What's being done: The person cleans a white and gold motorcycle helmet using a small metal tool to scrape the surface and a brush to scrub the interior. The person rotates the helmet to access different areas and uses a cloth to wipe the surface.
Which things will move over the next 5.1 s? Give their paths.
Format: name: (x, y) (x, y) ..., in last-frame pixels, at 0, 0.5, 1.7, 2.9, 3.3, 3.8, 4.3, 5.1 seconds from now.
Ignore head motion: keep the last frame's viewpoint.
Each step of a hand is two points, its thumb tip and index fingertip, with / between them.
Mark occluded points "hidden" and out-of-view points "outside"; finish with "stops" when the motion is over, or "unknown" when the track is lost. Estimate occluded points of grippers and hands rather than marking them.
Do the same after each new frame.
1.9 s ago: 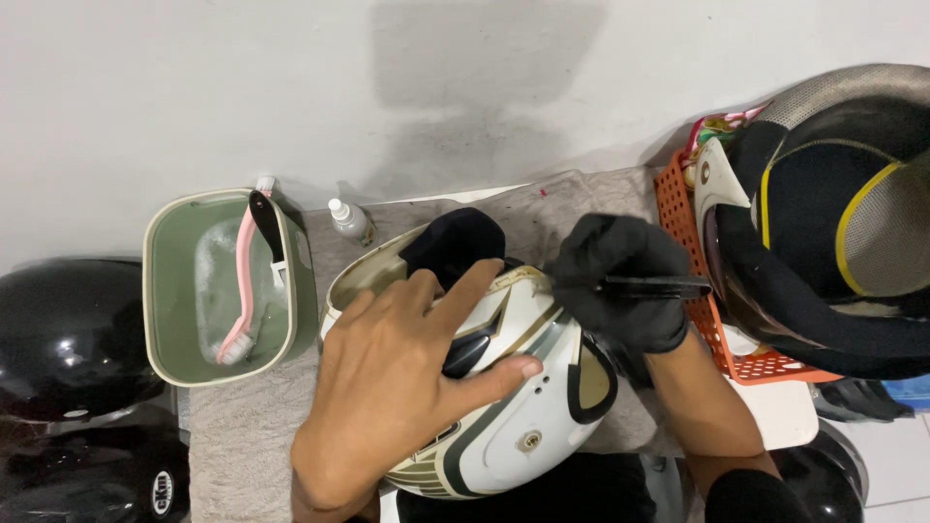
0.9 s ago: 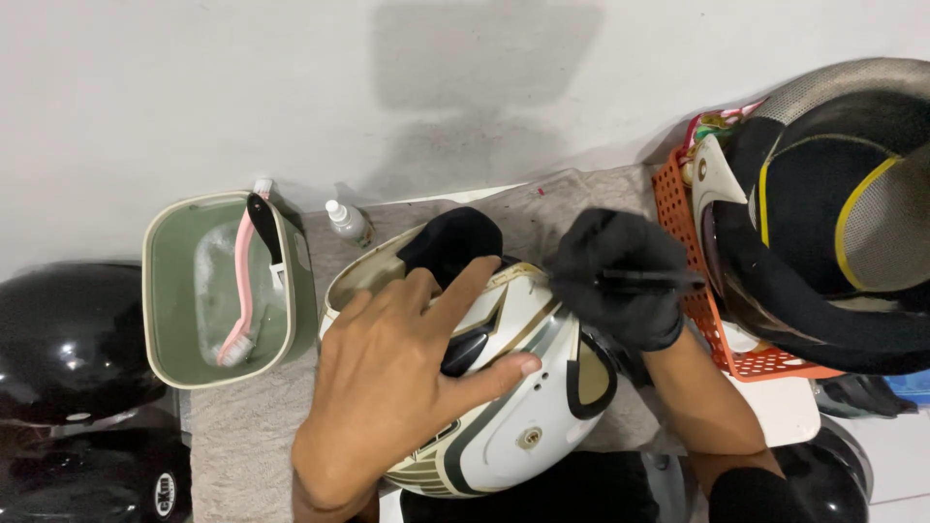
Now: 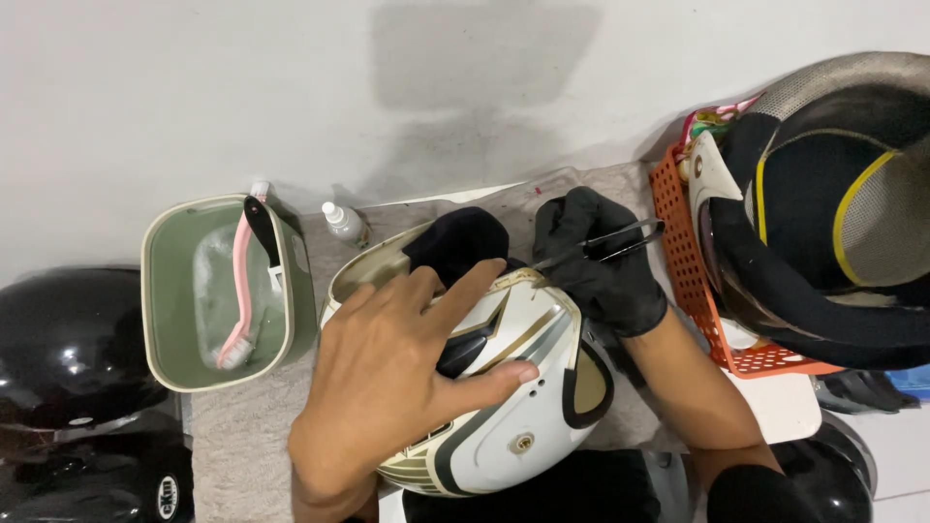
white and gold motorcycle helmet: (468, 363) (471, 362) (504, 386) (484, 393) (508, 458) (463, 518) (394, 502) (402, 454)
small dark metal scraping tool: (599, 245) (605, 248) (614, 272) (722, 338) (740, 445) (735, 432) (662, 400) hidden
left hand: (529, 367)/(491, 262) (527, 368)/(492, 263) (573, 385)/(545, 311) (327, 418)/(364, 339) (333, 495)/(350, 388) outside outside outside
right hand: (527, 212)/(533, 188) (536, 201)/(540, 177) (565, 243)/(573, 225) (662, 298)/(648, 300) (701, 348)/(694, 325) (747, 414)/(729, 406) (632, 417)/(666, 400) (767, 391)/(785, 380)

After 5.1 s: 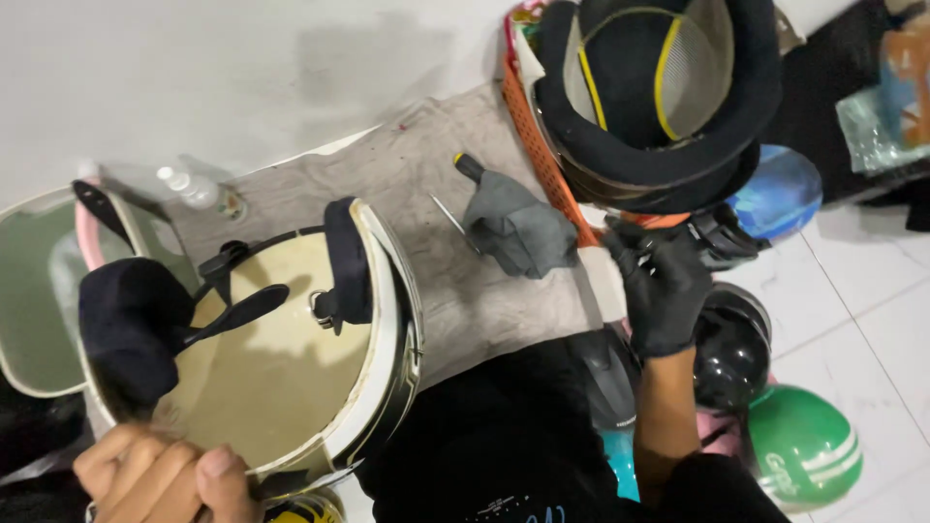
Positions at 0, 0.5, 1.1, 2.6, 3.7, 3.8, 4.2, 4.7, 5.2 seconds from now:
white and gold motorcycle helmet: (254, 356) (259, 359) (273, 295) (304, 272) (309, 290) (309, 294) (304, 295) (294, 303) (320, 319)
left hand: (200, 444)/(220, 501) (234, 447)/(206, 508) (416, 365)/(375, 320) (365, 275)/(383, 212) (382, 298)/(367, 216) (379, 300)/(368, 227) (382, 303)/(347, 211) (374, 303)/(329, 217) (414, 332)/(360, 246)
right hand: (610, 240)/(620, 225) (589, 231)/(619, 203) (455, 321)/(434, 263) (89, 278)/(103, 284) (45, 276)/(56, 275) (24, 274)/(20, 275) (57, 301)/(77, 281) (64, 304)/(105, 292) (85, 222)/(51, 233)

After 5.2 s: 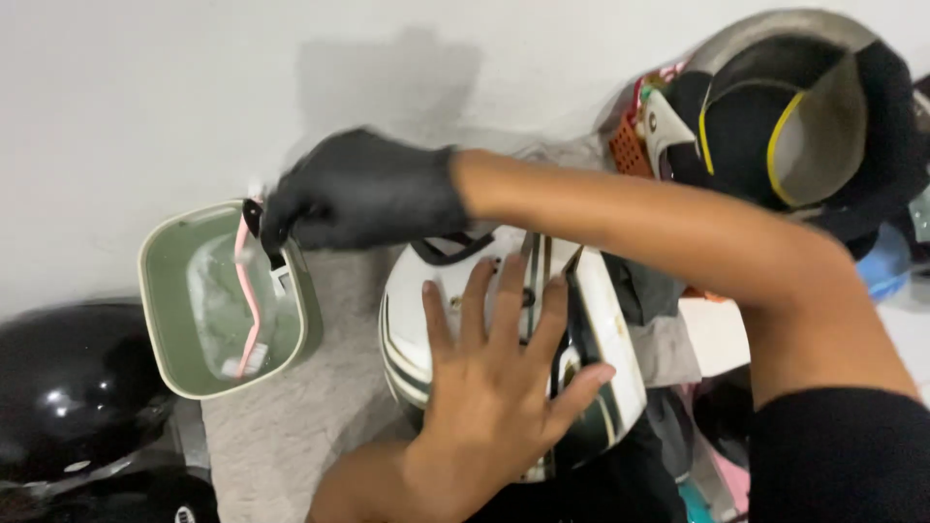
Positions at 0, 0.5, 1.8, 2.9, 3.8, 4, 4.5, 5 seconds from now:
white and gold motorcycle helmet: (511, 346) (522, 381) (573, 297) (543, 356) (534, 337) (544, 338) (520, 341) (536, 354)
clear-handled toothbrush: hidden (655, 188) (673, 303) (678, 297) (640, 307) (608, 283) (637, 315) (598, 305)
left hand: (608, 367)/(559, 280) (570, 315)/(503, 262) (647, 336)/(551, 341) (624, 374)/(521, 343) (604, 364)/(497, 286) (628, 368)/(534, 291) (590, 366)/(488, 276) (627, 393)/(531, 308)
right hand: (298, 236)/(262, 243) (681, 237)/(649, 180) (717, 339)/(729, 314) (681, 324)/(676, 303) (682, 339)/(685, 307) (652, 312)/(644, 287) (684, 351)/(684, 323) (653, 329)/(642, 299)

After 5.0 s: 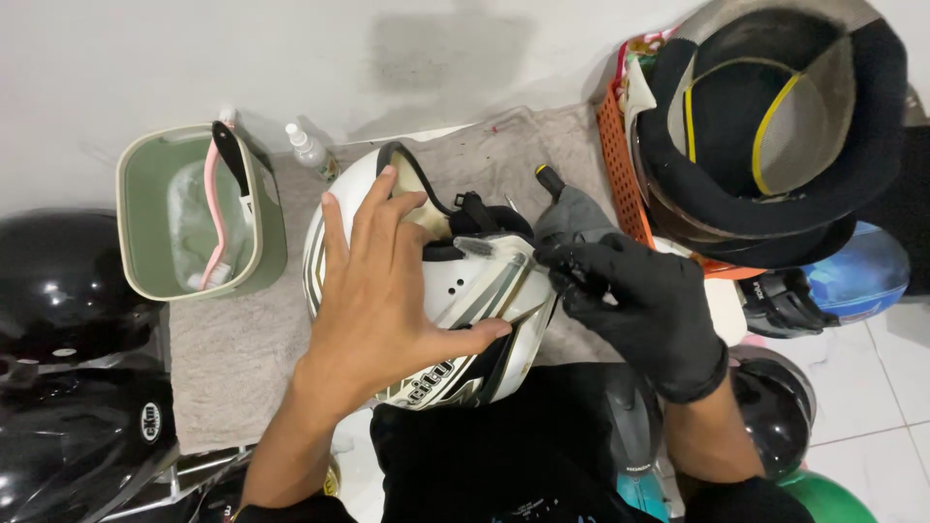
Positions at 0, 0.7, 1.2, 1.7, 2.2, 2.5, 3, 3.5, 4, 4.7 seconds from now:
white and gold motorcycle helmet: (429, 283) (408, 256) (409, 251) (407, 251) (404, 251) (406, 242) (410, 229) stops
clear-handled toothbrush: (509, 251) (532, 247) (530, 222) (532, 244) (520, 277) (511, 275) (514, 251) (527, 221) (534, 218) (541, 161)
left hand: (510, 332)/(433, 240) (461, 241)/(376, 173) (446, 223)/(391, 147) (442, 219)/(386, 143) (441, 217)/(387, 147) (447, 195)/(392, 137) (449, 162)/(396, 134) (458, 166)/(403, 126) (459, 180)/(402, 139) (455, 171)/(397, 134)
right hand: (561, 283)/(548, 249) (570, 290)/(580, 259) (565, 238)/(570, 224) (561, 269)/(566, 248) (557, 312)/(547, 283) (561, 308)/(536, 272) (566, 257)/(570, 236) (570, 225)/(582, 220) (577, 234)/(587, 231) (573, 172)/(584, 177)

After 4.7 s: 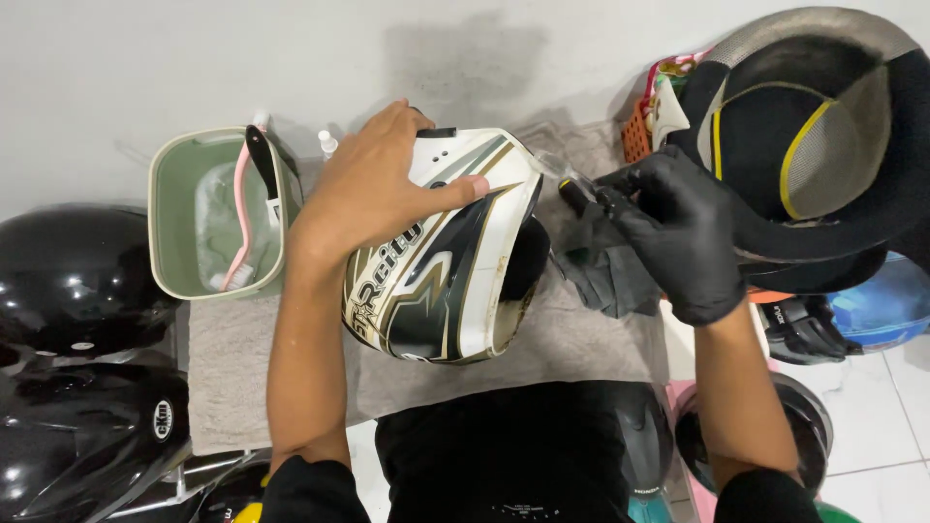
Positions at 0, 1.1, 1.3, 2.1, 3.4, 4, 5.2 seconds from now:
white and gold motorcycle helmet: (443, 244) (432, 236) stops
clear-handled toothbrush: (574, 176) (524, 300) (519, 304) (537, 224) (517, 301) (520, 293) (512, 333)
left hand: (490, 183)/(431, 144) (469, 166)/(420, 144) (468, 165)/(417, 136) (467, 166)/(417, 145) (465, 160)/(413, 139) (465, 150)/(416, 129) (460, 146)/(410, 130)
right hand: (605, 188)/(616, 193) (557, 306)/(553, 286) (542, 299)/(549, 286) (563, 223)/(581, 218) (546, 290)/(555, 289) (559, 286)/(554, 260) (547, 327)/(540, 308)

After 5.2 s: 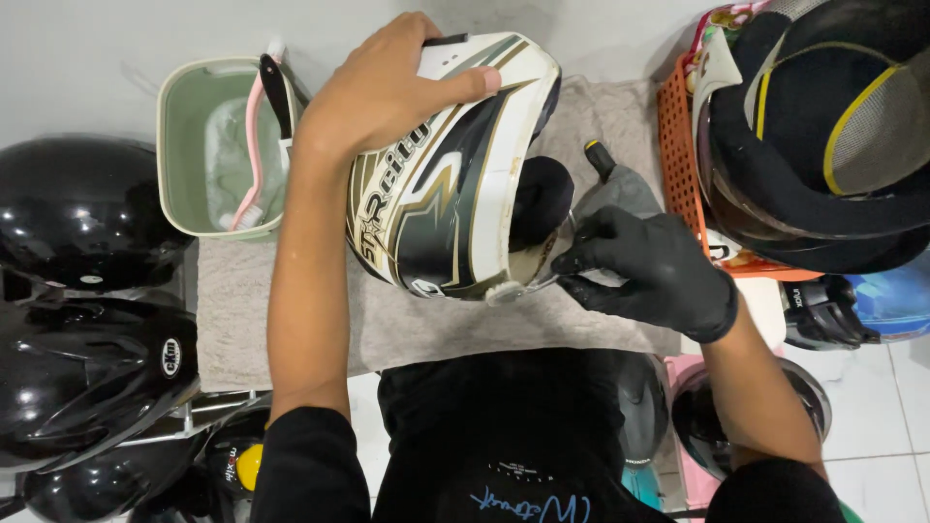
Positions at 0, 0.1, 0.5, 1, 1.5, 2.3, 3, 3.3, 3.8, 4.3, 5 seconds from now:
clear-handled toothbrush: (532, 285) (529, 270) (562, 171) (551, 141) (547, 197) (532, 192) (568, 117) (584, 130) (575, 185) (547, 234) (528, 256)
left hand: (498, 73)/(441, 58) (498, 74)/(443, 52) (499, 76)/(444, 57) (501, 80)/(447, 56) (502, 83)/(444, 64) (506, 98)/(448, 56) (515, 102)/(456, 64) (507, 104)/(450, 72) (508, 95)/(453, 74) (501, 83)/(444, 68) (491, 69)/(438, 65)
right hand: (569, 281)/(564, 260) (565, 265)/(568, 241) (578, 164)/(597, 164) (575, 146)/(591, 134) (576, 201)/(585, 173) (548, 199)/(563, 167) (596, 127)/(610, 111) (597, 146)/(611, 123) (599, 164)/(605, 158) (577, 240)/(568, 214) (560, 247)/(556, 233)

